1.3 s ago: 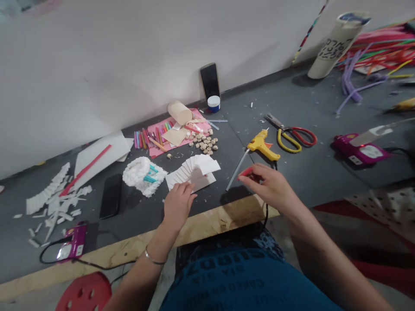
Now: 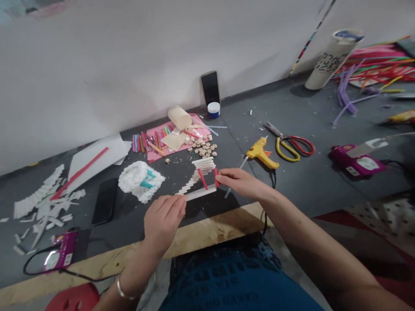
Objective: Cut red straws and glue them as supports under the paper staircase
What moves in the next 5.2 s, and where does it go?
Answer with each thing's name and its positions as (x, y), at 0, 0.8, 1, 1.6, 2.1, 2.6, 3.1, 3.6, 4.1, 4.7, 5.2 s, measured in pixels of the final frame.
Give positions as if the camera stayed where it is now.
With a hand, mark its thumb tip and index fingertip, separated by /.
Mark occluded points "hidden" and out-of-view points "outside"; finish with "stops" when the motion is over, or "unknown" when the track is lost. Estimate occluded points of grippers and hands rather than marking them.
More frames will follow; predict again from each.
short red paper straw: (216, 177) (212, 182) (212, 183) (212, 183) (210, 183) (210, 186) (212, 188) (212, 188) (213, 189) (214, 191) (215, 192)
white paper staircase on flat card base: (200, 180) (201, 184) (202, 185) (202, 185) (202, 186) (200, 189) (199, 192) stops
left hand: (183, 204)/(188, 198) (184, 207)/(190, 201) (185, 206)/(190, 201) (187, 207)/(190, 202) (187, 208)/(190, 203) (192, 211)/(193, 207) (189, 212)/(194, 207) (190, 213)/(195, 208) stops
right hand: (216, 176)/(221, 186) (211, 180)/(219, 189) (211, 183)/(221, 189) (211, 184)/(222, 190) (211, 185)/(220, 191) (210, 189)/(215, 195) (212, 194)/(215, 198) (212, 194)/(215, 197) (214, 194)/(215, 197) (215, 196)/(217, 199) (216, 196)/(219, 200)

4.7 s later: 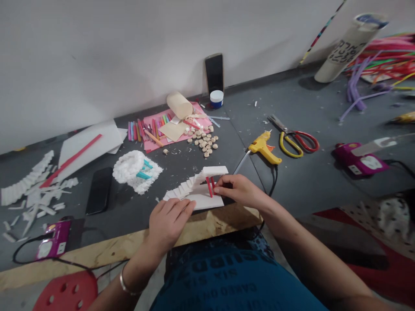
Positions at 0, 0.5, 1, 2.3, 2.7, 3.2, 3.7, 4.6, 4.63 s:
short red paper straw: (213, 185) (214, 186) (214, 186) (206, 174) (203, 165) (183, 168) (176, 180) hidden hidden
white paper staircase on flat card base: (198, 187) (198, 188) (198, 189) (189, 175) (196, 164) (194, 167) (193, 174) (197, 172) (197, 172)
left hand: (188, 208)/(194, 204) (188, 207)/(194, 204) (189, 208)/(194, 204) (192, 194)/(197, 189) (179, 193)/(184, 187) (176, 192)/(174, 191) (181, 188)/(177, 180) (184, 185)/(182, 183) (184, 185)/(181, 182)
right hand: (214, 189)/(216, 193) (215, 190)/(218, 194) (215, 190)/(217, 195) (220, 182)/(213, 178) (229, 175)/(224, 166) (221, 181)/(219, 179) (213, 186)/(205, 188) (210, 190)/(207, 191) (210, 190)/(208, 191)

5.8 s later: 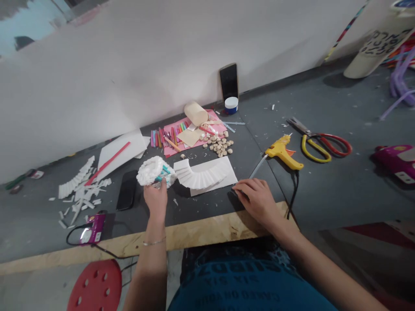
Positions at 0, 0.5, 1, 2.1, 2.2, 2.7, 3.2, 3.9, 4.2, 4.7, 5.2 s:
fluffy white staircase with teal supports: (156, 173) (146, 181) hidden (148, 177) stops
rolled red paper sheet: (207, 130) (207, 130) (207, 130) (202, 131) (202, 130) (203, 132) (206, 152) (214, 198) (205, 214) (199, 212) (205, 213)
left hand: (164, 178)/(159, 177) (148, 190)/(146, 183) unknown
right hand: (238, 190)/(234, 190) (237, 191)/(234, 191) (238, 190)/(234, 189) (207, 132)/(210, 132) (206, 134)/(209, 133) (207, 137)/(209, 133) unknown

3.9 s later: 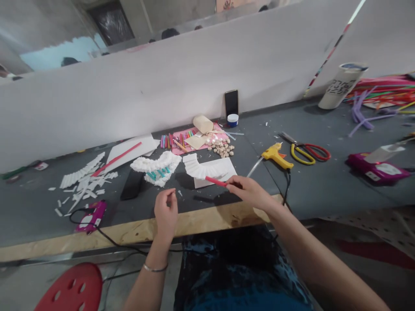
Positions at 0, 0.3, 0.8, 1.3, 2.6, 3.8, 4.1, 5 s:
rolled red paper sheet: (217, 182) (208, 196) (203, 195) (209, 192) (229, 194) (215, 196) stops
left hand: (174, 194)/(175, 190) (197, 199)/(198, 189) (196, 199)/(198, 194) (204, 195)/(208, 192) (219, 196)/(222, 194) (213, 197)/(212, 194) (210, 194)/(208, 203) (210, 193)/(207, 199)
right hand: (229, 185)/(228, 189) (222, 195)/(219, 198) (213, 197)/(209, 197) (216, 191)/(219, 199) (230, 199)/(227, 199) (224, 201)/(224, 210) (226, 196)/(223, 196) (221, 200)/(224, 210)

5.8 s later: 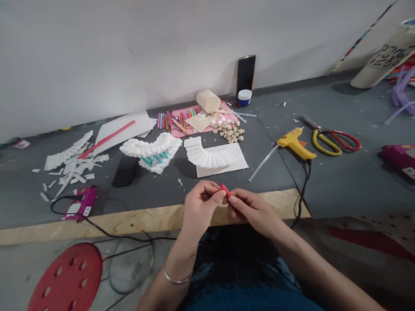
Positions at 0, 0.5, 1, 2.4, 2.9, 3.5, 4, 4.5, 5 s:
rolled red paper sheet: (226, 191) (225, 191) (241, 209) (223, 198) (219, 200) (214, 204) stops
left hand: (225, 192)/(219, 197) (227, 196)/(230, 196) (224, 206)/(235, 204) (214, 207)/(217, 203) (208, 219)/(212, 215) (189, 232)/(198, 224) (178, 237)/(188, 226) (174, 236)/(183, 227) (174, 234)/(186, 228)
right hand: (229, 196)/(228, 207) (231, 198)/(228, 200) (232, 195)/(238, 205) (218, 179)/(218, 185) (216, 179)/(216, 183) (217, 179)/(219, 183) stops

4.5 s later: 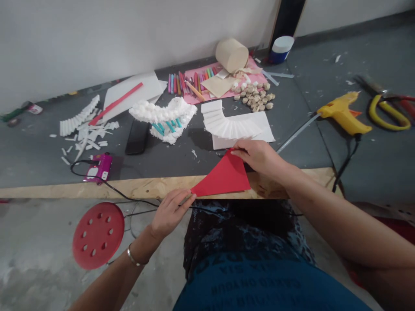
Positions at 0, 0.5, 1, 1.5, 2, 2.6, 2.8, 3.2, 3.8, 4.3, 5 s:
rolled red paper sheet: (226, 176) (226, 176) (226, 177) (242, 180) (252, 193) (260, 197) (257, 196) (257, 190) (263, 175) (311, 84) (285, 72)
left hand: (186, 203)/(196, 195) (185, 201)/(198, 197) (191, 194)/(197, 190) (200, 184)/(200, 186) (251, 170)/(253, 172) (235, 167)/(240, 166) (236, 171)/(239, 169) (240, 169)/(242, 168) (242, 149)/(245, 149) (276, 32)/(281, 36) (255, 35)/(253, 52)
right hand: (234, 152)/(236, 157) (233, 151)/(236, 157) (235, 151)/(238, 157) (264, 158)/(257, 162) (258, 176)/(247, 165) (248, 174)/(250, 187) (247, 175)/(247, 184) (248, 171)/(250, 183) (248, 154)/(251, 166) (282, 46)/(287, 74) (265, 53)/(272, 76)

